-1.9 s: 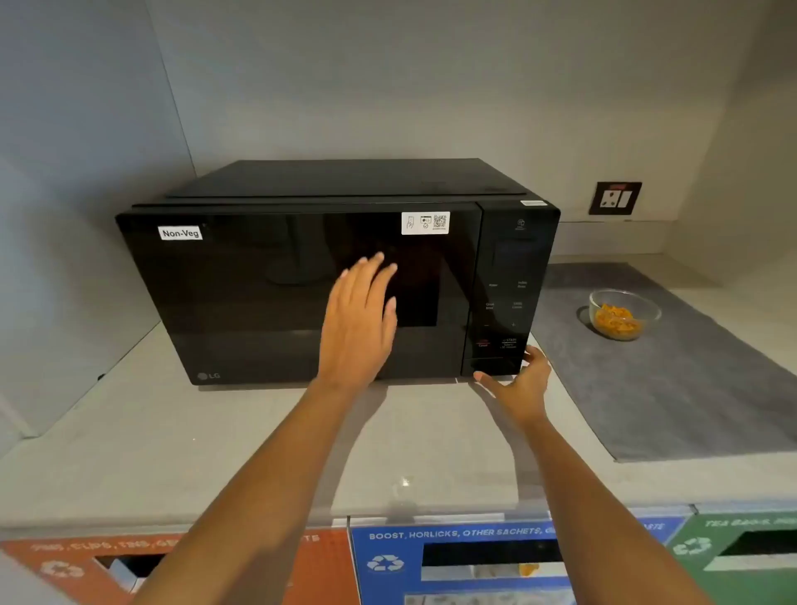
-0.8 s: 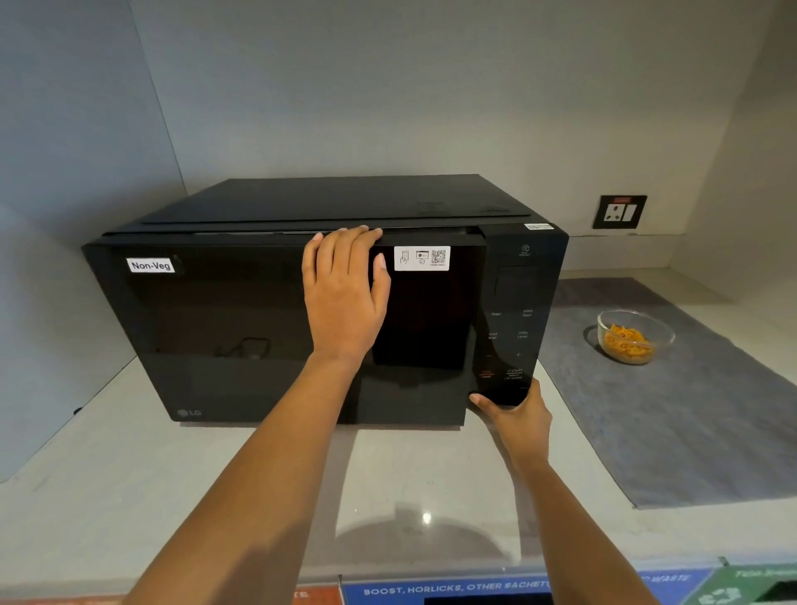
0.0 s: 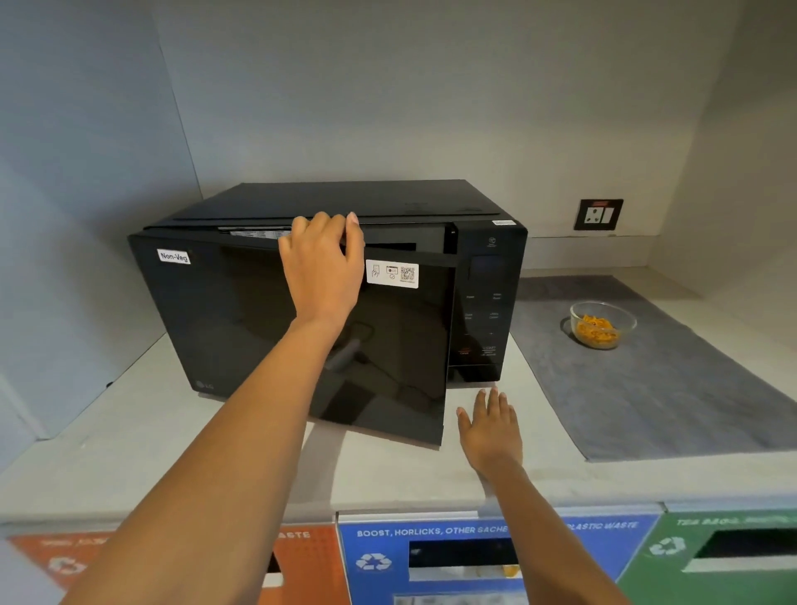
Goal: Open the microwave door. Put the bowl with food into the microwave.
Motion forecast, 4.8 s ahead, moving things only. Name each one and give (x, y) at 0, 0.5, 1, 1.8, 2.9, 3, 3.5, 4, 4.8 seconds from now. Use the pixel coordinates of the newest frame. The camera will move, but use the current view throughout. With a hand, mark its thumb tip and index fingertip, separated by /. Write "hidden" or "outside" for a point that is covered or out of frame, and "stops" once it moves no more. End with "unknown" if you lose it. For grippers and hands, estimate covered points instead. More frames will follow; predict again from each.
black microwave door: (296, 337) (265, 393) (103, 486) (47, 457) (59, 434) (62, 429) (72, 426) stops
left hand: (347, 213)/(352, 242) (274, 217)/(282, 273) (120, 293)/(108, 306) (119, 287)/(112, 256) (93, 305)/(89, 268) (101, 296)/(92, 261) (193, 287)/(185, 268) (494, 290)/(497, 279) (583, 310)/(573, 313)
right hand: (457, 408)/(483, 384) (459, 410)/(482, 387) (459, 411)/(481, 388) (459, 411)/(482, 386) (459, 411)/(483, 387) (459, 411)/(483, 387) (491, 393)/(500, 383) (594, 329)/(597, 322) (598, 352)/(626, 312)

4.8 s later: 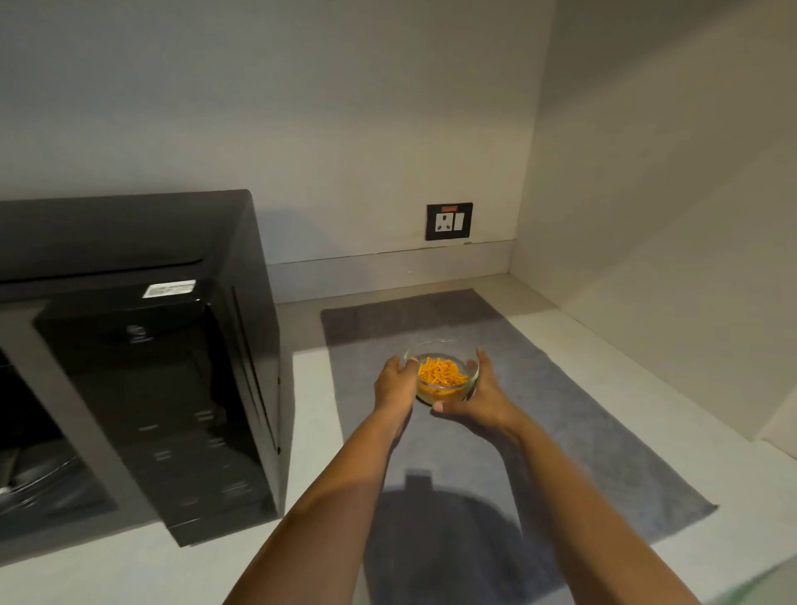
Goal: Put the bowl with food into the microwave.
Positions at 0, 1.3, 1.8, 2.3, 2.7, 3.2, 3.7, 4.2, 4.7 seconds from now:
glass bowl of orange food: (441, 373) (315, 521) outside outside outside outside outside outside outside
left hand: (415, 361)/(410, 360) (266, 511)/(277, 463) outside outside outside outside outside outside outside
right hand: (436, 419)/(472, 352) outside/(369, 470) outside/(13, 576) outside outside outside outside outside outside

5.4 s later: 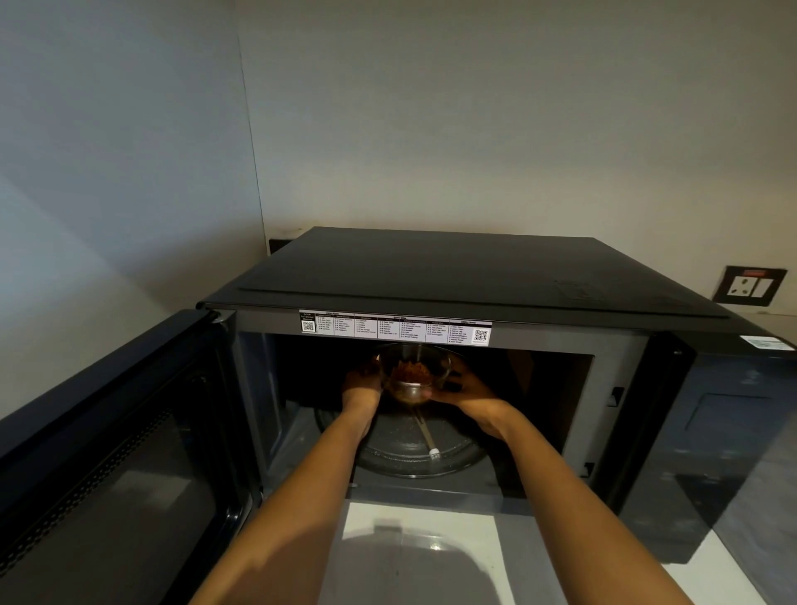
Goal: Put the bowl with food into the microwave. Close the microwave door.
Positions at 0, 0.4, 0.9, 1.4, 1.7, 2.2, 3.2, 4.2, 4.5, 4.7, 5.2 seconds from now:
black microwave door: (112, 489) (112, 489) (112, 489) (112, 489) (112, 489) (112, 489) (114, 517) (377, 419) (377, 396) (376, 388) (373, 379)
left hand: (378, 362)/(382, 371) (378, 365)/(383, 370) (378, 368)/(382, 373) (379, 394)/(386, 397) (385, 408)/(393, 401) (313, 458)/(316, 424) (108, 459)/(85, 411) (461, 414)/(468, 362) (527, 423)/(486, 344) (530, 403)/(485, 329) (523, 378)/(479, 317)
right hand: (424, 398)/(437, 359) (426, 398)/(437, 360) (427, 400)/(437, 361) (431, 407)/(439, 379) (456, 422)/(458, 398) (540, 561)/(540, 512) outside outside/(655, 582) outside/(643, 578) stops

